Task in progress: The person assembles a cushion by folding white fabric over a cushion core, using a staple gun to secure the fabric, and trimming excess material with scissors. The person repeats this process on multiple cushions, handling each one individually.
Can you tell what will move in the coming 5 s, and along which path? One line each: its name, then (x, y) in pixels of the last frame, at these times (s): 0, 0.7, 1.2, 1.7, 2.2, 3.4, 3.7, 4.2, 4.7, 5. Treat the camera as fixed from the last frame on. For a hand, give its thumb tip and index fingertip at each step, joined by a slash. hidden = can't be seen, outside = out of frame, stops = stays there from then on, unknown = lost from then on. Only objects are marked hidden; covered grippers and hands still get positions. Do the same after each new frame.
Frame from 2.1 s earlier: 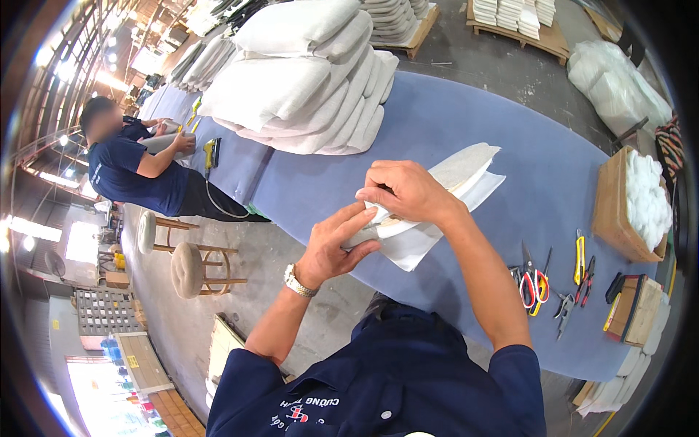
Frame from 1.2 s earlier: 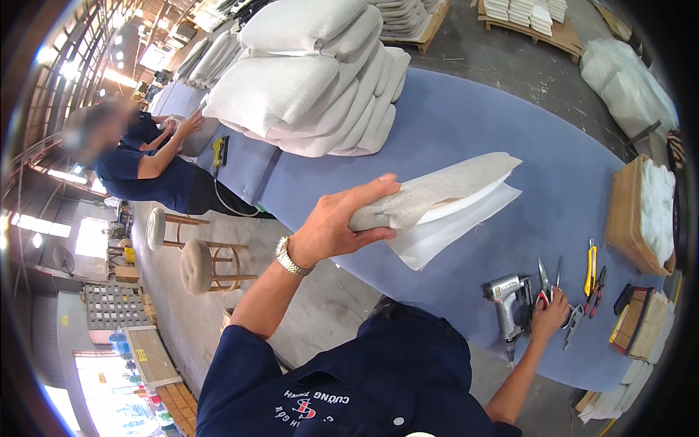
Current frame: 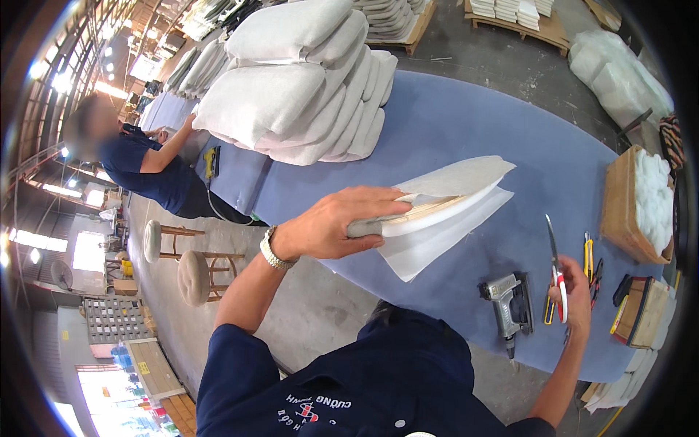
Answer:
fabric-covered cushion: (435, 213) (442, 207) (441, 208) (435, 205) (434, 202) (432, 198) (433, 202) (437, 198) (408, 188) (313, 255)
red and white scissors: (558, 273) (460, 243) (459, 239) (451, 233) (453, 223) (451, 216) (457, 223) (474, 223) (553, 276) (556, 283)
left hand: (377, 243)/(408, 206) (389, 246)/(425, 206) (393, 247)/(432, 208) (387, 240)/(424, 201) (385, 238)/(421, 190) (384, 237)/(416, 178) (386, 238)/(408, 171) (387, 190)/(392, 177) (314, 131)/(337, 149) (321, 115)/(325, 173)
right hand: (543, 289)/(551, 264) (457, 280)/(466, 242) (455, 275)/(460, 235) (443, 268)/(450, 227) (448, 252)/(450, 216) (446, 241)/(446, 208) (452, 252)/(452, 223) (471, 253)/(472, 225) (552, 283)/(563, 270) (488, 290)/(519, 241)

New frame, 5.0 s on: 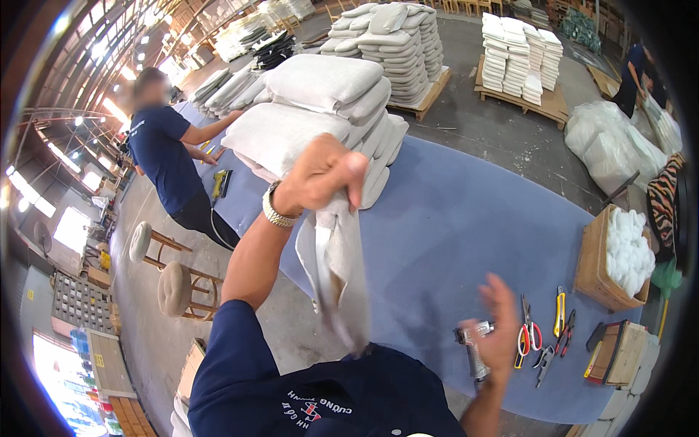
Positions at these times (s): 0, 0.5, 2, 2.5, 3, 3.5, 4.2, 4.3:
fabric-covered cushion: (333, 262) (403, 330) (384, 318) (372, 332) (370, 327) (372, 330) (375, 320) (373, 319)
left hand: (363, 161)/(351, 205) (479, 272)/(462, 291) (417, 328)/(442, 311) (414, 321)/(439, 282) (422, 319)/(430, 277) (423, 314)/(438, 277) (428, 315)/(434, 292) (429, 314)/(435, 292)
right hand: (464, 324)/(494, 284) (425, 311)/(448, 284) (437, 307)/(433, 315) (435, 304)/(433, 313) (432, 304)/(428, 315) (433, 309)/(430, 315) (469, 352)/(492, 326) (469, 349)/(492, 324)

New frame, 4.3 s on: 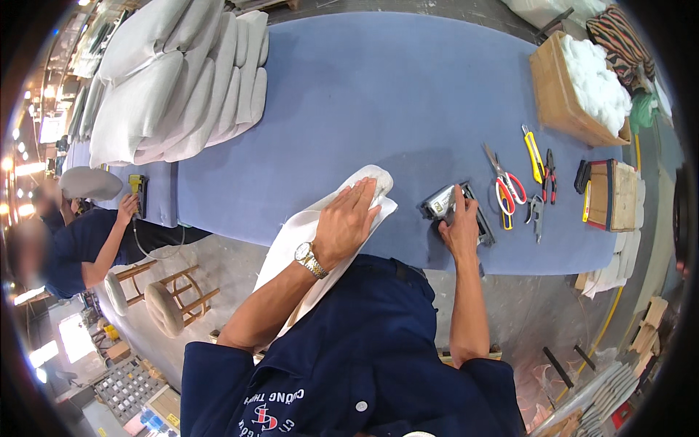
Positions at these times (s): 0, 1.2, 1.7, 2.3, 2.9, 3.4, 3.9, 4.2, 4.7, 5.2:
fabric-covered cushion: (317, 246) (315, 241) (322, 225) (320, 237) (353, 245) (335, 234) (258, 181) (232, 198) (282, 167) (248, 175)
silver staple gun: (454, 212) (408, 227) (410, 227) (412, 228) (449, 209) stops
yellow-handled screwdriver: (506, 210) (506, 210) (506, 210) (506, 210) (506, 210) (506, 210) (506, 210) (504, 210) (502, 210) (391, 141)
left hand: (378, 210)/(372, 182) (368, 212)/(370, 185) (371, 217)/(371, 186) (372, 214)/(365, 177) (351, 246)/(328, 213) (282, 282)/(296, 273) (236, 216)/(177, 151) (232, 213)/(195, 138) (318, 145)/(280, 97) (252, 143)/(228, 106)
right hand: (445, 224)/(459, 189) (395, 238)/(401, 204) (400, 238)/(399, 200) (405, 238)/(407, 199) (410, 205)/(418, 190) (371, 204)/(373, 167) (271, 184)/(258, 136) (471, 172)/(473, 157) (500, 209)/(503, 206) (429, 120)/(400, 100)

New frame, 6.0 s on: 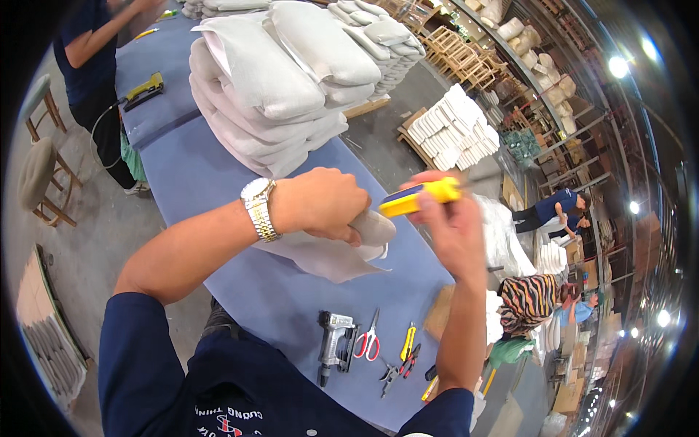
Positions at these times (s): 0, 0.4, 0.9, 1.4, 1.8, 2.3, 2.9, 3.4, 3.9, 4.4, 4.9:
fabric-covered cushion: (328, 240) (324, 231) (326, 221) (324, 231) (326, 228) (320, 223) (319, 215) (290, 185) (288, 202) (299, 215) (241, 211)
yellow-handled screwdriver: (426, 194) (478, 208) (472, 244) (456, 185) (486, 156) (457, 183) (433, 138) (395, 259) (373, 294) stops
left hand: (354, 246)/(344, 214) (348, 233)/(344, 200) (359, 216)/(349, 186) (347, 232)/(339, 193) (340, 236)/(335, 191) (331, 224)/(329, 180) (340, 214)/(333, 170) (303, 141)/(285, 125) (307, 124)/(288, 139) (321, 132)/(297, 147) (214, 104)/(213, 127)
right hand: (421, 193)/(419, 179) (477, 207)/(469, 187) (428, 235)/(447, 207) (439, 181)/(437, 174) (432, 151)/(424, 146) (428, 180)/(424, 175) (414, 133)/(410, 128) (391, 252)/(388, 259) (335, 244)/(354, 211) (342, 200)/(331, 207) (278, 242)/(282, 233)

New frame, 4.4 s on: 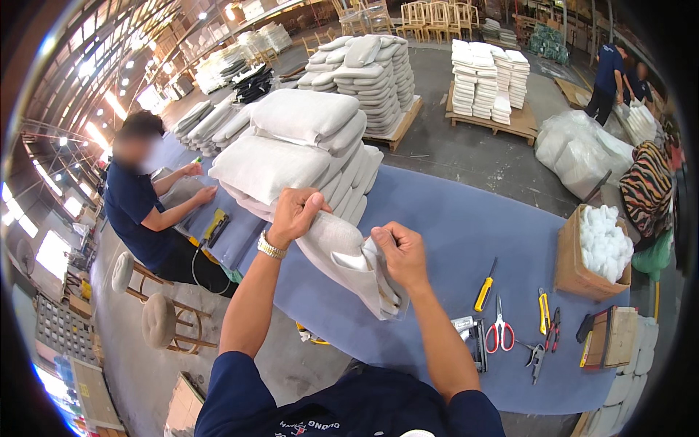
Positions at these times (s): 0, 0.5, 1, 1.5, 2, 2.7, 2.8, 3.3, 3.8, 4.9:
fabric-covered cushion: (349, 260) (322, 278) (307, 309) (335, 311) (361, 317) (366, 335) (367, 335) (365, 340) (361, 342) (345, 306)
left hand: (321, 193)/(324, 211) (251, 219)/(265, 233) (227, 292)/(241, 295) (278, 295)/(289, 305) (352, 298)/(366, 291) (403, 336)/(417, 319) (404, 335)/(418, 318) (417, 332)/(425, 328) (423, 333)/(430, 326) (287, 285)/(296, 280)
right hand: (373, 229)/(374, 239) (371, 286)/(373, 278) (370, 286)/(370, 275) (403, 275)/(406, 277) (415, 293)/(419, 297) (433, 304)/(432, 303) (435, 310)/(433, 307) (430, 334)/(439, 328) (429, 338)/(439, 332) (427, 293)/(437, 293)

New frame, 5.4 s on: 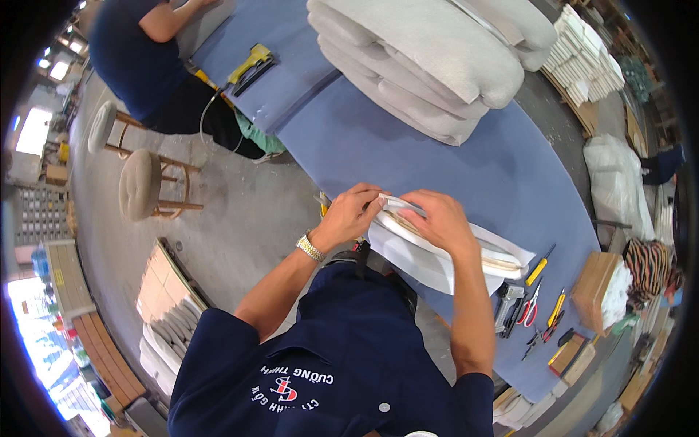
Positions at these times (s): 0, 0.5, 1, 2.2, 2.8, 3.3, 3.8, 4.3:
fabric-covered cushion: (442, 246) (429, 255) (414, 248) (431, 254) (424, 255) (413, 243) (416, 239) (435, 252)
left hand: (382, 206)/(384, 196) (377, 232)/(368, 203) (378, 216)/(364, 205) (347, 233)/(336, 230) (340, 243)/(330, 241) (320, 232)/(315, 229) (326, 227)/(323, 218) (334, 227)/(329, 222)
right hand: (404, 211)/(407, 198) (376, 207)/(384, 204) (378, 206)/(383, 194) (355, 233)/(354, 223) (341, 243)/(340, 236) (320, 237)/(319, 231) (320, 226)/(322, 219) (341, 227)/(333, 226)

